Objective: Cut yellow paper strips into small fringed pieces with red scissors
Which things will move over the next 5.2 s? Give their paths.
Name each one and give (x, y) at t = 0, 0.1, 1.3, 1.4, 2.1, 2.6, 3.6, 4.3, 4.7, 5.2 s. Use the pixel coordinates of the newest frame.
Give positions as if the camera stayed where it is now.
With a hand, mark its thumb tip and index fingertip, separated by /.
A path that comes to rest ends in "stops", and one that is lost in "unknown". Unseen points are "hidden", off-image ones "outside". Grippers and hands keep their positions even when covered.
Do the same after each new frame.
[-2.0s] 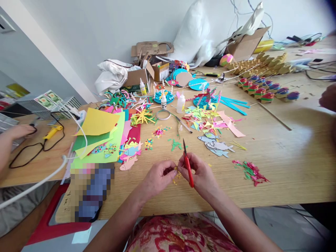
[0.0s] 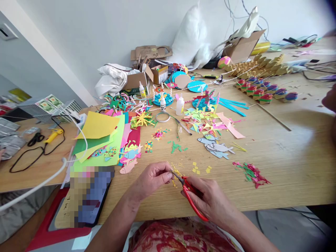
red scissors: (188, 188) (188, 188) (190, 193) (190, 191) (189, 188) (189, 187) (213, 181) (206, 164) (193, 162) (189, 165)
small yellow paper piece: (172, 171) (171, 171) (167, 175) (165, 173) (148, 144) hidden hidden hidden hidden hidden
small yellow paper piece: hidden hidden hidden hidden hidden hidden (196, 164) (189, 163) (182, 165) (179, 166)
left hand: (173, 175)/(172, 181) (172, 175)/(172, 181) (165, 179)/(163, 184) (163, 174)/(161, 180) (145, 145)/(144, 150) (165, 166)/(180, 171) (194, 163)/(195, 164) (186, 166)/(188, 164) (182, 169)/(184, 167) (180, 168)/(180, 176)
right hand: (183, 188)/(191, 198) (183, 189)/(191, 198) (185, 191)/(192, 200) (186, 189)/(193, 198) (189, 186)/(192, 195) (188, 186)/(192, 189) (206, 177)/(205, 184) (195, 167)/(196, 164) (186, 166)/(188, 166) (183, 166)/(184, 165)

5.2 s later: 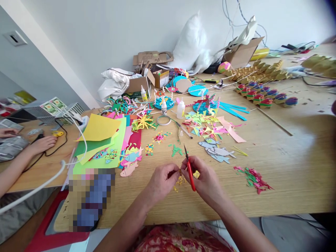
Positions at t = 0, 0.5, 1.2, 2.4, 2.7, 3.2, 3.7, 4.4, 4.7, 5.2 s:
red scissors: (190, 169) (191, 181) (188, 186) (189, 191) (189, 192) (189, 192) (189, 192) (189, 194) (188, 176) (191, 169)
small yellow paper piece: (180, 170) (175, 169) (174, 167) (172, 172) (172, 172) (173, 173) (173, 172) (168, 171) (174, 176) (177, 175)
left hand: (181, 172)/(181, 179) (176, 169)/(176, 175) (176, 170)/(176, 176) (172, 176)/(171, 178) (171, 175)/(170, 177) (173, 178)/(172, 180) (173, 177)/(172, 179) (168, 175)/(168, 180) (172, 181)/(174, 186) (175, 176)/(177, 179)
right hand: (184, 170)/(184, 169) (185, 177)/(189, 184) (184, 184)/(188, 189) (185, 190)/(193, 200) (185, 190)/(193, 201) (184, 191)/(191, 200) (185, 191)/(193, 202) (182, 194)/(190, 202) (179, 182)/(181, 179) (178, 174)/(182, 171)

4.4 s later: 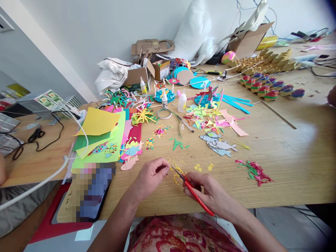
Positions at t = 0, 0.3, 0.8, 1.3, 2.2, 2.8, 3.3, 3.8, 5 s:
red scissors: (190, 188) (189, 170) (193, 163) (189, 165) (187, 183) (188, 184) stops
small yellow paper piece: (170, 165) (175, 170) (179, 168) (176, 167) (172, 164) (172, 165) (170, 166) stops
left hand: (169, 169)/(170, 173) (173, 175)/(175, 180) (176, 170)/(178, 173) (177, 171)/(177, 177) (172, 167)/(171, 173) (173, 169)/(172, 175) (171, 169)/(170, 174) (170, 169)/(169, 173) (171, 172)/(170, 176)
right hand: (183, 187)/(192, 195) (181, 176)/(182, 173) (180, 168)/(183, 165) (179, 168)/(182, 167) (182, 182)/(188, 190) (182, 182)/(190, 192) (183, 184)/(192, 195) stops

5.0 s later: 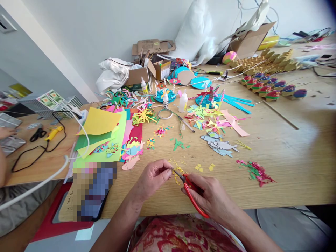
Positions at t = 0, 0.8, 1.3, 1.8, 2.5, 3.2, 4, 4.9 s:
small yellow paper piece: (172, 167) (170, 167) (171, 168) (170, 168) (163, 164) (149, 140) hidden hidden
left hand: (172, 172)/(171, 175) (169, 170)/(168, 174) (171, 171)/(171, 174) (170, 171)/(170, 176) (162, 164)/(162, 169) (147, 141)/(149, 143) (196, 168)/(196, 167) (195, 162)/(195, 165)
right hand: (184, 186)/(193, 195) (183, 187)/(192, 195) (183, 186)/(191, 197) (182, 186)/(192, 198) (188, 184)/(191, 190) (191, 182)/(192, 184) (188, 190)/(190, 192) (190, 190)/(194, 194)

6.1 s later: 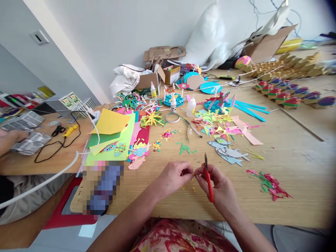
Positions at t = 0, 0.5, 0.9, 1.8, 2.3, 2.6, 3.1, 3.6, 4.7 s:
red scissors: (207, 178) (203, 175) (204, 174) (196, 184) (195, 184) (196, 185) (196, 187) (195, 189) (194, 190)
small yellow paper piece: (193, 174) (190, 172) (189, 170) (184, 165) (184, 165) (184, 165) (182, 168) (181, 169) (179, 171)
left hand: (192, 175)/(193, 178) (188, 173)/(190, 175) (188, 173)/(189, 178) (184, 166)/(183, 172) (186, 168)/(185, 174) (186, 168)/(186, 174) (184, 171)/(183, 177) (182, 174)/(180, 179) (180, 176)/(180, 180)
right hand: (196, 175)/(197, 174) (195, 172)/(196, 174) (195, 171)/(197, 174) (192, 184)/(196, 190) (191, 181)/(194, 188) (192, 182)/(194, 188) (191, 186)/(195, 194) (192, 187)/(196, 195) (190, 190)/(195, 197)

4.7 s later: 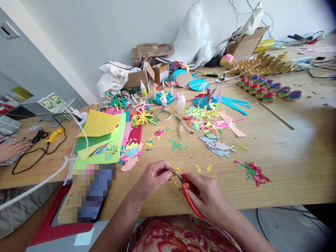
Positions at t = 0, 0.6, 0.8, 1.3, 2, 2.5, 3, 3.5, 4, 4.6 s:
red scissors: (187, 185) (187, 186) (187, 186) (191, 188) (191, 170) (186, 182) (184, 183) (185, 184) (184, 185) (185, 188)
right hand: (183, 186)/(188, 192) (184, 186)/(191, 194) (183, 186)/(192, 195) (180, 187)/(187, 191) (180, 175)/(181, 173) (180, 180)/(185, 186) (179, 183)/(185, 190) (180, 184)/(186, 193) (180, 186)/(188, 196) (180, 188)/(189, 196)

